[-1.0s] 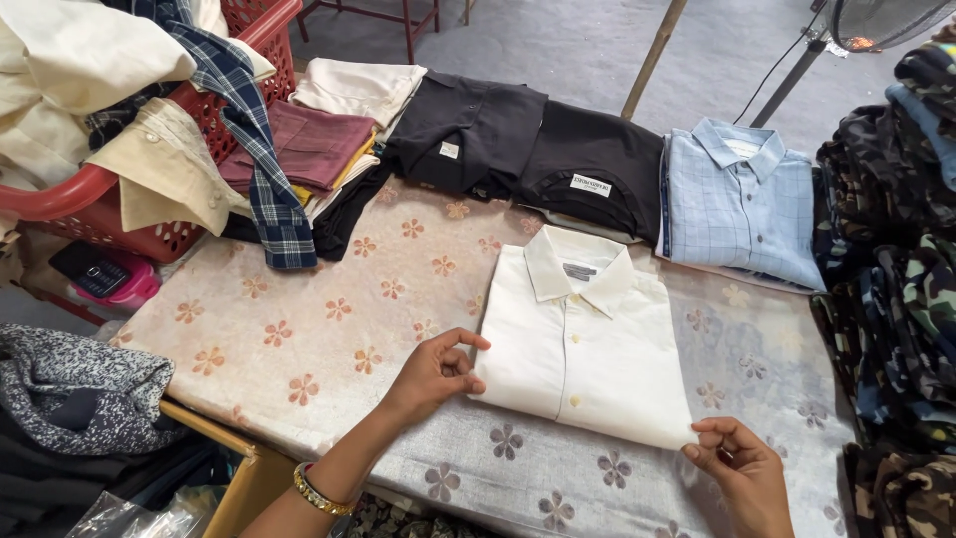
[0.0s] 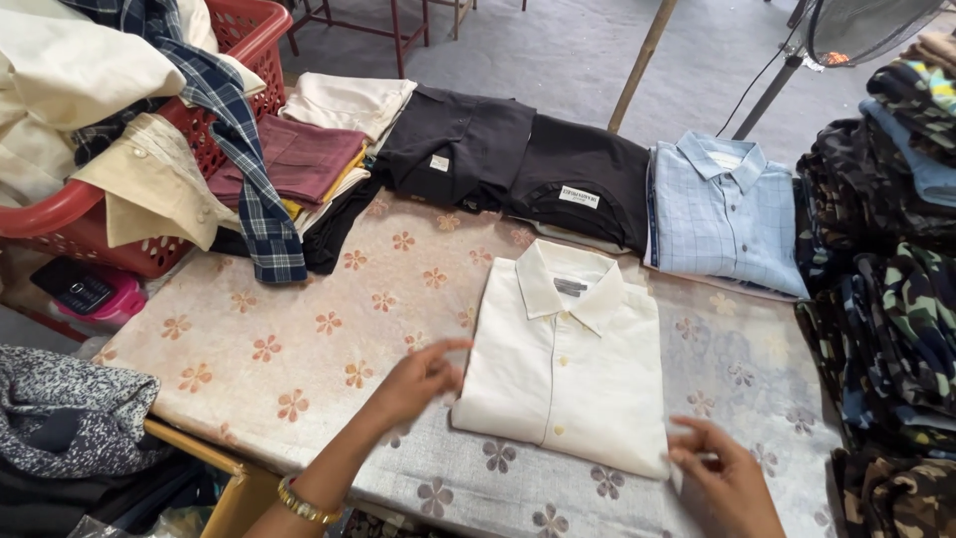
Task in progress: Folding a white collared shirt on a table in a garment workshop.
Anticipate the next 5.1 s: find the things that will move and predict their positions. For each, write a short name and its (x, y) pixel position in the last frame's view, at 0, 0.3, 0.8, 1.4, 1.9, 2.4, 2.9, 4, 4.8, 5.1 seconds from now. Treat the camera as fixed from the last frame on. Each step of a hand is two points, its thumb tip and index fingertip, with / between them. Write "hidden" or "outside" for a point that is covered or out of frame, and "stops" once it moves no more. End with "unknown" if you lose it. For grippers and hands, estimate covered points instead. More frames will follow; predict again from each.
folded white collared shirt: (563, 359) (563, 359) (563, 359) (563, 359) (563, 359) (563, 359) (563, 359) (589, 366) (586, 347) (587, 350)
left hand: (465, 378)/(475, 349) (478, 371)/(481, 327) (554, 310)/(547, 267) (523, 368)/(532, 317) (570, 438)/(583, 378) (489, 419)/(495, 362) (511, 311)/(482, 283) (513, 337)/(509, 289) (509, 299)/(519, 292) (513, 292)/(508, 271)
right hand: (670, 449)/(671, 423) (655, 426)/(660, 401) (588, 326)/(607, 283) (613, 379)/(624, 330) (560, 451)/(563, 389) (613, 477)/(619, 414) (632, 373)/(647, 340) (652, 341)/(659, 276) (661, 393)/(694, 346) (636, 466)/(673, 428)

